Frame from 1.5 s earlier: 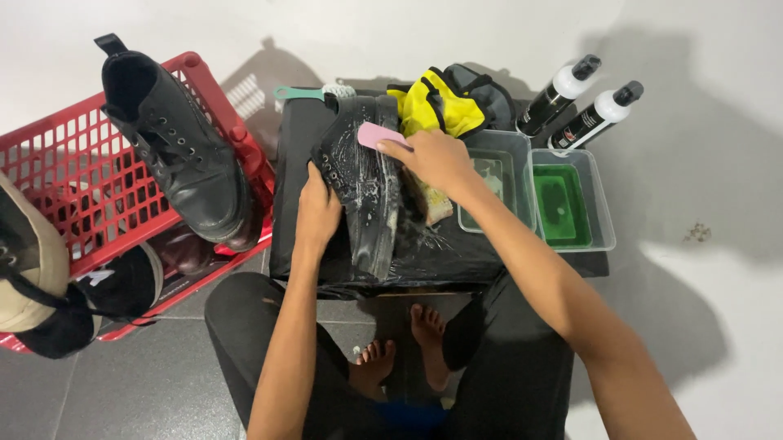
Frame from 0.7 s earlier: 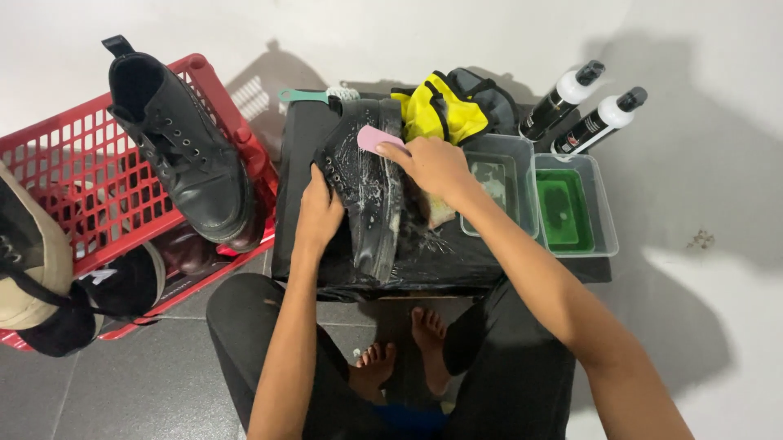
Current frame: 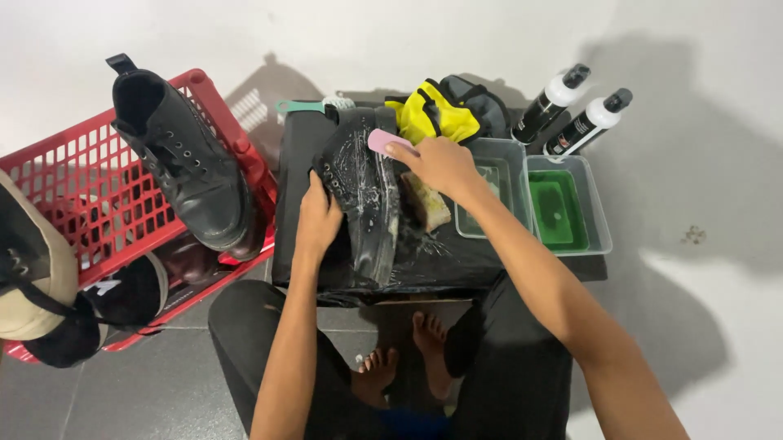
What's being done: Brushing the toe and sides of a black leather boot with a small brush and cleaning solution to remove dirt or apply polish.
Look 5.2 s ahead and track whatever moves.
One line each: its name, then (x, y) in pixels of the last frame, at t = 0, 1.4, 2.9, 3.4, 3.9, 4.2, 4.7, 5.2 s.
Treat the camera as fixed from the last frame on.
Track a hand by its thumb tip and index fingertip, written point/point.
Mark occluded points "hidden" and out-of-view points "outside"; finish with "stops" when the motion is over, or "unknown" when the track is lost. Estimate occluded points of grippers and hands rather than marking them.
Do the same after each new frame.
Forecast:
small pink brush: (388, 142) (384, 151) (386, 164) (388, 170) (384, 169) (387, 162) (388, 182) (379, 154)
right hand: (390, 150)/(427, 175) (382, 160)/(423, 179) (391, 172)/(432, 195) (391, 172)/(433, 194) (387, 176)/(430, 192) (390, 169)/(432, 190) (392, 178)/(440, 204) (388, 151)/(424, 182)

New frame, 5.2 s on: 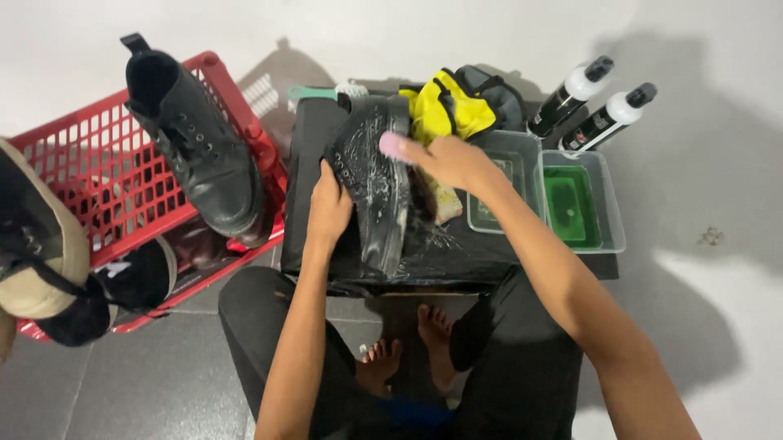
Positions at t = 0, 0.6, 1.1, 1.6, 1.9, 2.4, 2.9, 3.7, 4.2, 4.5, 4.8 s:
small pink brush: (393, 144) (393, 138) (396, 144) (399, 175) (398, 163) (397, 144) (405, 175) (402, 170) (393, 147) (399, 163) (401, 120)
right hand: (402, 142)/(437, 174) (398, 143)/(435, 170) (403, 147)/(439, 169) (406, 172)/(452, 192) (404, 154)/(448, 171) (400, 131)/(440, 148) (418, 166)/(438, 185) (414, 170)/(445, 187) (410, 153)/(429, 170) (412, 160)/(438, 181) (410, 124)/(424, 147)

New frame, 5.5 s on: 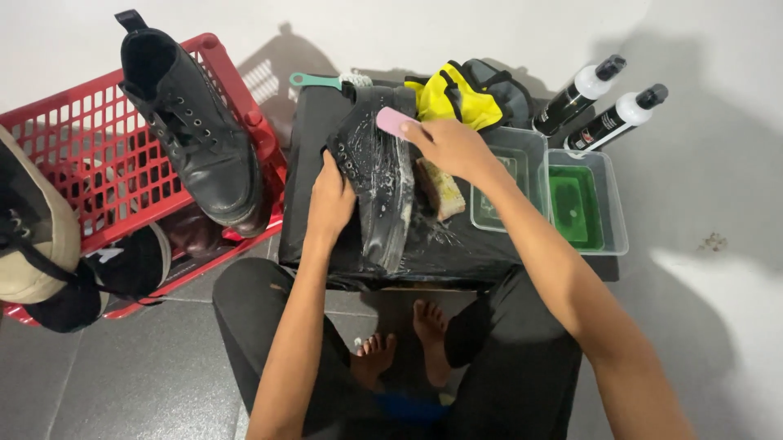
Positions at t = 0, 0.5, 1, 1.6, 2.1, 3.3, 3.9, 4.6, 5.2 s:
small pink brush: (395, 122) (385, 144) (392, 141) (392, 136) (387, 123) (391, 139) (378, 152) stops
right hand: (402, 125)/(431, 157) (391, 146)/(422, 160) (400, 145)/(426, 154) (397, 141)/(431, 165) (393, 124)/(426, 152) (396, 143)/(421, 161) (387, 151)/(403, 164) (389, 146)/(426, 176) (405, 151)/(407, 131)

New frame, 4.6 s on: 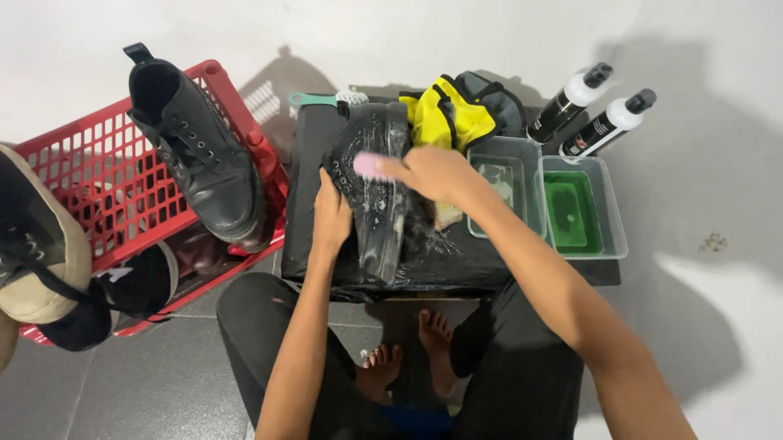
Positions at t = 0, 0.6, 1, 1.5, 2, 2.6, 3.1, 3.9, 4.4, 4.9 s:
small pink brush: (372, 165) (375, 165) (372, 151) (379, 141) (376, 184) (367, 170) (381, 145) (386, 162) (384, 169) (377, 152)
right hand: (382, 159)/(419, 187) (398, 163)/(400, 144) (403, 149)/(366, 119) (401, 138)/(385, 112) (395, 154)/(421, 175) (383, 158)/(408, 177) (388, 155)/(409, 167) (392, 172)/(410, 186) (397, 173)/(410, 191) (387, 150)/(405, 169)

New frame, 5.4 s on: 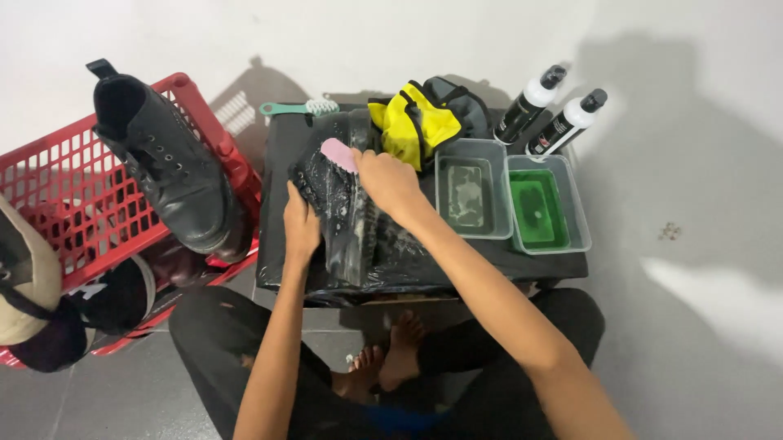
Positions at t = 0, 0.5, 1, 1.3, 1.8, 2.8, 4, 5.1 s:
small pink brush: (340, 154) (342, 158) (342, 161) (338, 160) (337, 163) (340, 171) (341, 173) (336, 150)
right hand: (348, 154)/(370, 175) (353, 161)/(373, 175) (359, 166)/(373, 180) (347, 168)/(368, 182) (349, 170)/(370, 189) (351, 178)/(381, 194) (358, 169)/(390, 200) (355, 148)/(382, 176)

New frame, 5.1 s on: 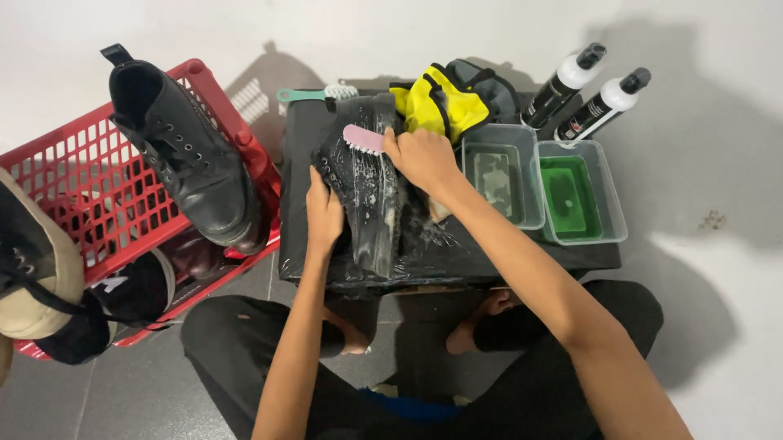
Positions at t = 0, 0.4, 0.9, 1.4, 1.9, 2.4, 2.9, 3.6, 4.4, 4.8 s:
small pink brush: (365, 139) (372, 157) (368, 177) (372, 172) (368, 143) (376, 152) (369, 163) (371, 123) (365, 158) (372, 134)
right hand: (384, 137)/(412, 166) (390, 149)/(420, 173) (388, 165)/(425, 193) (392, 159)/(426, 188) (391, 139)/(415, 167) (394, 148)/(420, 175) (389, 157)/(416, 183) (394, 123)/(411, 151) (387, 153)/(413, 173) (398, 130)/(417, 160)

